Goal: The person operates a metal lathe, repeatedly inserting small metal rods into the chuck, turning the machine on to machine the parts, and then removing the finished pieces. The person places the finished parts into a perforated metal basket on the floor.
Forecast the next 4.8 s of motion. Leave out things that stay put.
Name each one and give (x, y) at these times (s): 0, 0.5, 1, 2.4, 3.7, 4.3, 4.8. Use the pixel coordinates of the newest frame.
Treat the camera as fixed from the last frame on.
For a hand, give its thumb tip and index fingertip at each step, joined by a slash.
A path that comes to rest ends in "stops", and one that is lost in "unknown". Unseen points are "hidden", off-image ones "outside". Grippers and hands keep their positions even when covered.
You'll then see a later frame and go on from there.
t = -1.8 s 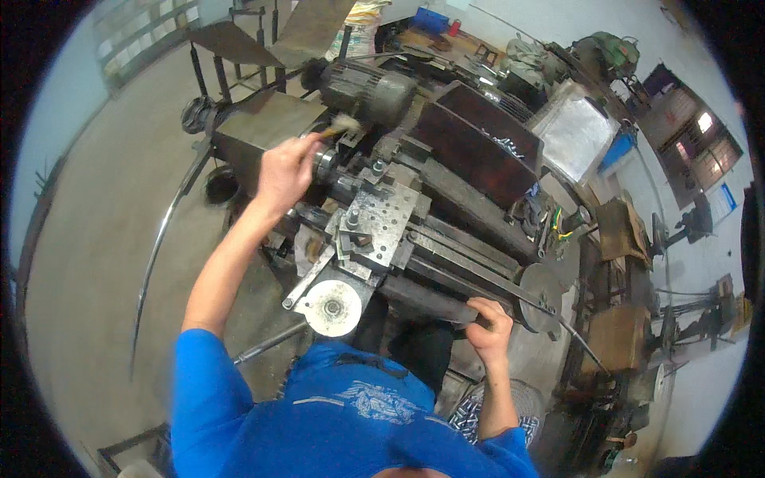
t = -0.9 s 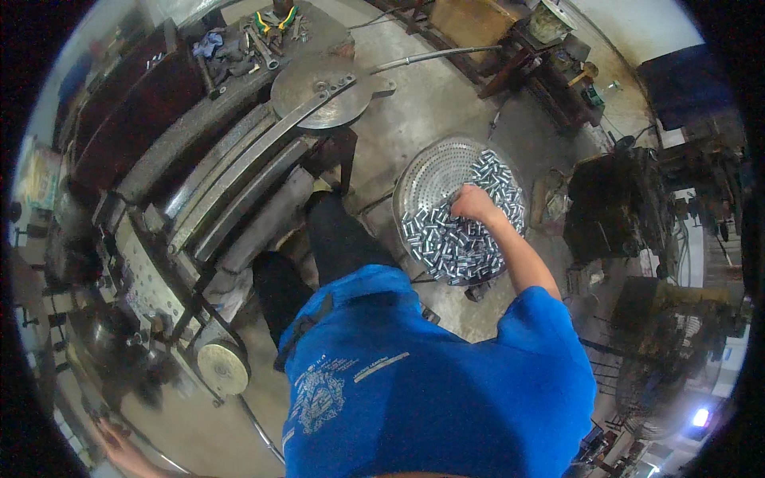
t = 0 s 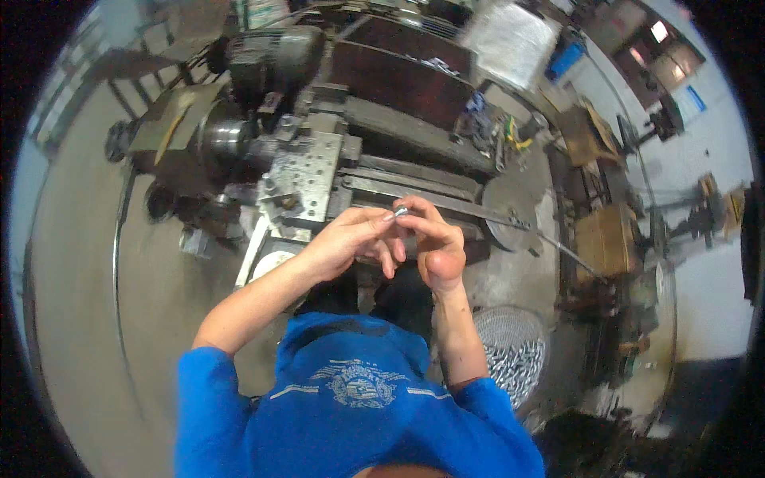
small metal rod: (399, 213) (351, 197) (283, 185) hidden hidden hidden (268, 146)
long thin chuck lever: (117, 245) (117, 245) (117, 245) (102, 269) (97, 262) stops
steel lever with dark disc: (559, 247) (559, 247) hidden hidden (550, 243) (534, 272) (520, 273)
steel lever with pale disc: (239, 340) (239, 340) (239, 340) (239, 340) (239, 340) (248, 327) (252, 325)
perforated lathe tool carriage: (304, 173) (304, 173) (304, 173) (304, 173) (318, 189) (297, 179) (299, 179)
left hand: (386, 213)/(401, 232) (317, 188)/(313, 222) (242, 192)/(237, 198) (90, 309)/(88, 303) (189, 293)/(187, 280) (256, 338)/(257, 329) (256, 338)/(263, 329)
right hand: (430, 263)/(402, 221) (349, 246)/(324, 213) (267, 210)/(248, 202) (276, 165)/(264, 153) (562, 257)/(566, 244) (542, 296)/(550, 289) (517, 311)/(524, 310)

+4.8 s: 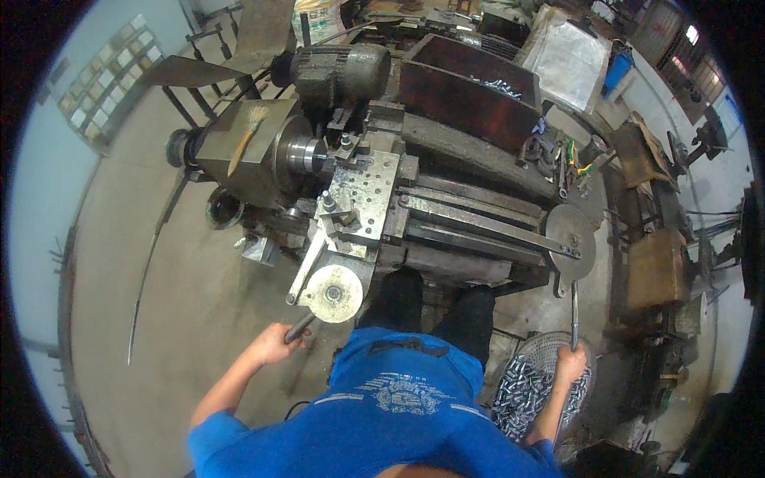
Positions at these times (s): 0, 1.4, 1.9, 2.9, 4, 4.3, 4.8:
right hand: (565, 349)/(573, 348) (549, 438)/(554, 441) (546, 439)/(552, 445) (536, 440)/(544, 446) (530, 443)/(537, 447) (528, 444)/(532, 449) (530, 408)/(551, 402)

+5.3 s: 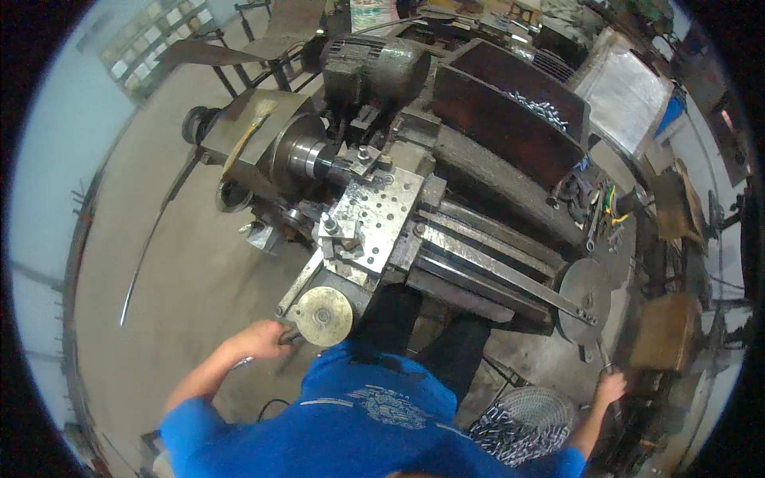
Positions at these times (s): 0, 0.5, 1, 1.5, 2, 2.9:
long thin chuck lever: (153, 227) (153, 227) (153, 227) (153, 227) (176, 234) (148, 239)
steel lever with dark disc: (602, 353) (619, 332) (615, 349) stops
perforated lathe tool carriage: (379, 217) (389, 217) (396, 223) stops
left hand: (290, 351)/(288, 342) (250, 266)/(246, 256) (272, 224)/(267, 231) (237, 217)/(235, 211) (173, 264)/(171, 273) (354, 226)/(375, 186)
right hand: (606, 372)/(617, 369) (616, 350)/(635, 341) (567, 371)/(576, 363) (407, 183)/(400, 155) (336, 174)/(341, 166) (387, 249)/(380, 208)

